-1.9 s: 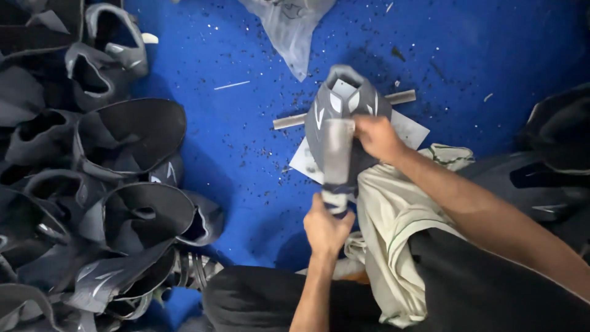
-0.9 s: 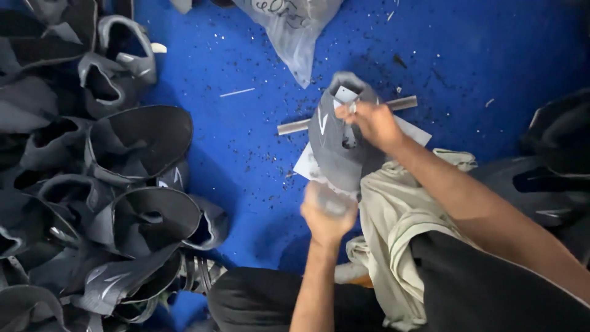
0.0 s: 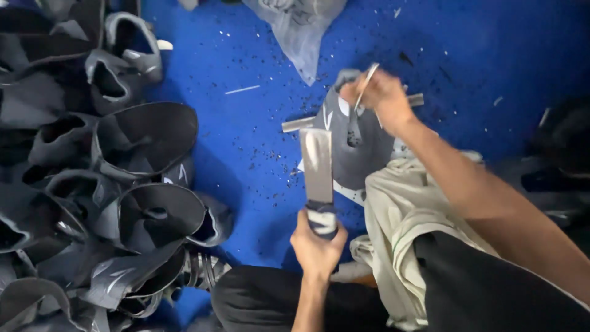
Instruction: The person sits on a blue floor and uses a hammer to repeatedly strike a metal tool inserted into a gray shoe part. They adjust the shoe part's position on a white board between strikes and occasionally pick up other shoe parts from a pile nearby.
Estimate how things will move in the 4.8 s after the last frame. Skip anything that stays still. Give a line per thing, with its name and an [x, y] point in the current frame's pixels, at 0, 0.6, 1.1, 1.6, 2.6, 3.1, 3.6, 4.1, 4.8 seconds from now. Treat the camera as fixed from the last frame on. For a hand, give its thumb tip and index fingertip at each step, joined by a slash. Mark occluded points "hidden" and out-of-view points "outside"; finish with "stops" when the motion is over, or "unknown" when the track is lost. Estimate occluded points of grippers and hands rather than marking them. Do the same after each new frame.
flat metal hammer bar with wrapped handle: [319, 184] [330, 169] [285, 293] [253, 292] [265, 175] [317, 240] [329, 236] stops
thin metal punch: [365, 87] [352, 105] [343, 118] [347, 105] [349, 81] [407, 75] [553, 28] outside [523, 74]
gray shoe upper: [353, 132] [353, 132] [353, 132] [353, 132] [353, 132] [353, 132] [370, 79] hidden hidden
gray shoe upper: hidden hidden hidden hidden hidden hidden outside outside [347, 97]
left hand: [341, 218]/[323, 212] [340, 211]/[319, 202] [328, 231]/[298, 226] [329, 219]/[295, 211] [333, 206]/[301, 204] [327, 256]/[301, 246] [324, 88]/[305, 79] [266, 219]/[272, 214] [324, 94]/[322, 85]
right hand: [363, 81]/[358, 83] [342, 134]/[332, 132] [341, 117]/[335, 122] [342, 106]/[338, 109] [345, 78]/[337, 83] [405, 70]/[398, 71] [534, 30]/[546, 15] outside [368, 93]/[360, 65]

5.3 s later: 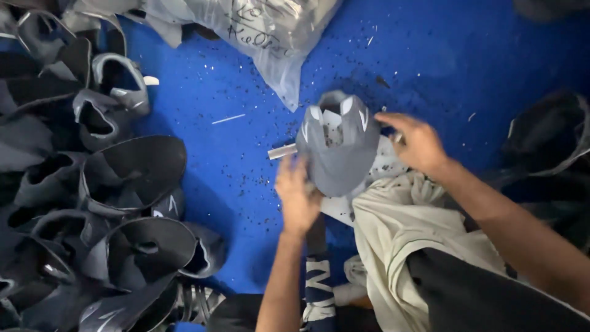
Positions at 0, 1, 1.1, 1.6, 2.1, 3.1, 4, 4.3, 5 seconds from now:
flat metal hammer bar with wrapped handle: [317, 267] [317, 267] [317, 267] [317, 267] [317, 250] [321, 211] [269, 228] [344, 193] [343, 195]
thin metal punch: [398, 138] hidden hidden hidden [361, 143] [366, 132] [360, 129] [358, 147] [365, 118]
gray shoe upper: [338, 143] [349, 138] [349, 153] stops
left hand: [314, 188]/[301, 159] [323, 180]/[340, 158] [329, 196]/[342, 177] [346, 220]/[355, 193] [336, 281]/[303, 252] [346, 249]/[326, 242] [336, 257]/[305, 252] [358, 227]/[332, 212] [356, 227]/[337, 217]
right hand: [391, 145]/[372, 125] [389, 156]/[366, 136] [389, 179]/[364, 158] [391, 190]/[367, 162] [358, 142]/[354, 142] [360, 135]/[356, 140] [356, 124]/[351, 126] [358, 143]/[352, 141] [360, 116]/[354, 117]

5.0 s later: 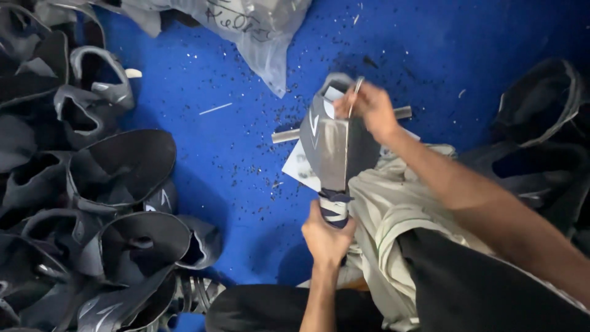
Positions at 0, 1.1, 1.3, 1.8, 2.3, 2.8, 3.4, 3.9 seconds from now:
flat metal hammer bar with wrapped handle: [334, 175] [235, 330] [296, 216] [253, 305] [206, 282] [275, 179] [257, 188] [303, 212]
thin metal punch: [354, 97] [327, 120] [326, 141] [328, 114] [329, 104] [330, 95] [331, 87] [384, 57]
left hand: [349, 208]/[330, 199] [323, 294]/[270, 280] [332, 220]/[307, 216] [315, 237]/[286, 239] [322, 224]/[302, 229] [324, 213]/[301, 211] [323, 212]/[295, 208] [327, 250]/[302, 243]
right hand: [349, 94]/[343, 96] [325, 126]/[321, 127] [329, 138]/[320, 137] [326, 122]/[321, 123] [326, 104]/[323, 107] [326, 93]/[323, 96] [328, 79]/[325, 85] [378, 66]/[371, 69]

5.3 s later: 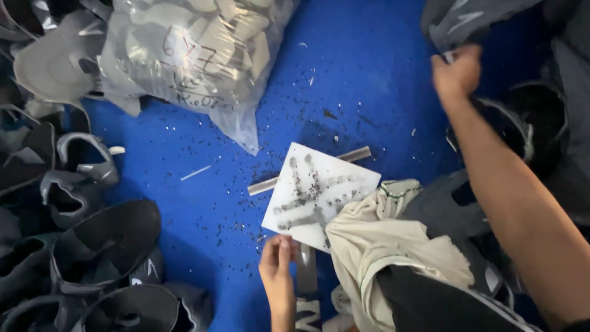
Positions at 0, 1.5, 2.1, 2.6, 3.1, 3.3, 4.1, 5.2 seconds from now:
flat metal hammer bar with wrapped handle: [307, 295] [307, 295] [307, 295] [307, 295] [307, 295] [307, 295] [306, 286] [269, 253]
thin metal punch: [449, 58] hidden hidden [309, 154] [325, 165] [322, 165] [312, 165] [307, 155]
gray shoe upper: [466, 20] [274, 139] [285, 189] [276, 186] [277, 179] [288, 192] [282, 187] [282, 187]
left hand: [283, 243]/[289, 240] [271, 168]/[278, 151] [320, 234]/[317, 210] [319, 301]/[291, 271] [293, 199]/[293, 181] [306, 223]/[311, 205] [327, 329]/[294, 301] [309, 281]/[290, 281]
right hand: [434, 59]/[454, 52] [315, 138]/[292, 116] [350, 205]/[320, 191] [312, 161]/[304, 162] [325, 176]/[307, 162] [347, 198]/[326, 190] [309, 167]/[307, 169] [305, 155]/[301, 161]

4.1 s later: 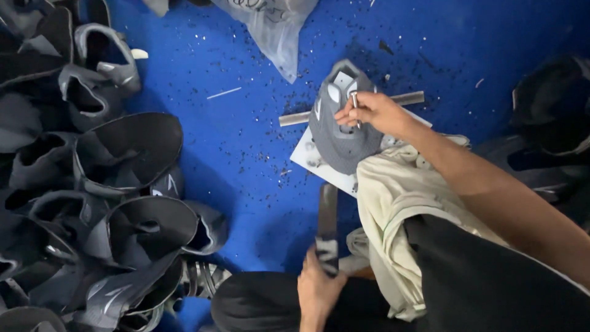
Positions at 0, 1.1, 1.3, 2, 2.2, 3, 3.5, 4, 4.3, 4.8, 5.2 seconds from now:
flat metal hammer bar with wrapped handle: [327, 232] [309, 192] [214, 284] [260, 300] [335, 166] [314, 157] [333, 151] [196, 287] [320, 169] [302, 200] [199, 286]
thin metal punch: [356, 110] [353, 97] [349, 96] [349, 102] [346, 122] [353, 65] [353, 79] [328, 111] [327, 113] [325, 117] [331, 96]
left hand: [340, 274]/[311, 244] [340, 228]/[320, 224] [336, 246]/[297, 246] [332, 232]/[297, 231] [350, 205]/[322, 188] [341, 197]/[322, 191] [347, 195]/[326, 186] [316, 266]/[276, 254] [334, 207]/[316, 200] [331, 203]/[308, 198] [320, 225]/[282, 222]
right hand: [352, 112]/[349, 113] [350, 97]/[345, 103] [346, 104]/[341, 108] [344, 108]/[339, 109] [347, 118]/[336, 114] [348, 70]/[343, 75] [351, 80]/[346, 81] [325, 117]/[321, 119] [327, 127]/[320, 123] [331, 122]/[322, 119] [326, 98]/[321, 100]

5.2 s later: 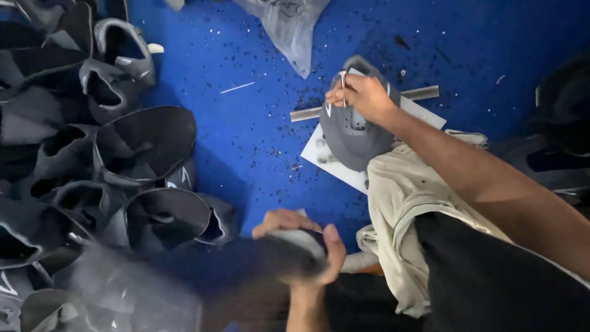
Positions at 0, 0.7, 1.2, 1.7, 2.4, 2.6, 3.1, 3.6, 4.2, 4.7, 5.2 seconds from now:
flat metal hammer bar with wrapped handle: [212, 277] [333, 142] [273, 258] [345, 224] [345, 224] [345, 224] [345, 224] [345, 224] [345, 224] [345, 224] [340, 210]
thin metal punch: [344, 89] [342, 82] [340, 78] [520, 79] [540, 76] [380, 157] hidden hidden [407, 96] [465, 85] [396, 95]
gray shoe upper: hidden hidden hidden hidden [513, 89] [369, 152] [357, 28] [360, 112] [354, 116] [383, 112] [387, 106]
long narrow metal strip: [364, 104] [364, 104] [364, 104] [364, 104] [364, 104] [364, 104] [364, 104] [364, 104] [355, 106] [382, 102] [394, 94]
left hand: [332, 219]/[293, 215] [345, 178]/[328, 175] [334, 178]/[310, 181] [285, 216]/[274, 209] [319, 156]/[289, 128] [337, 160]/[337, 135] [315, 46]/[328, 15] [344, 163]/[363, 135] [321, 121]/[287, 107] [349, 123]/[333, 111] [356, 251]/[314, 218]
right hand: [339, 90]/[334, 93] [342, 98]/[333, 93] [340, 86]/[335, 82] [512, 79]/[501, 76] [501, 152]/[491, 112] [382, 164]/[360, 147] [376, 33]/outside [404, 144]/[376, 121] [394, 105]/[401, 88] [451, 82]/[446, 85] [390, 97]/[388, 97]

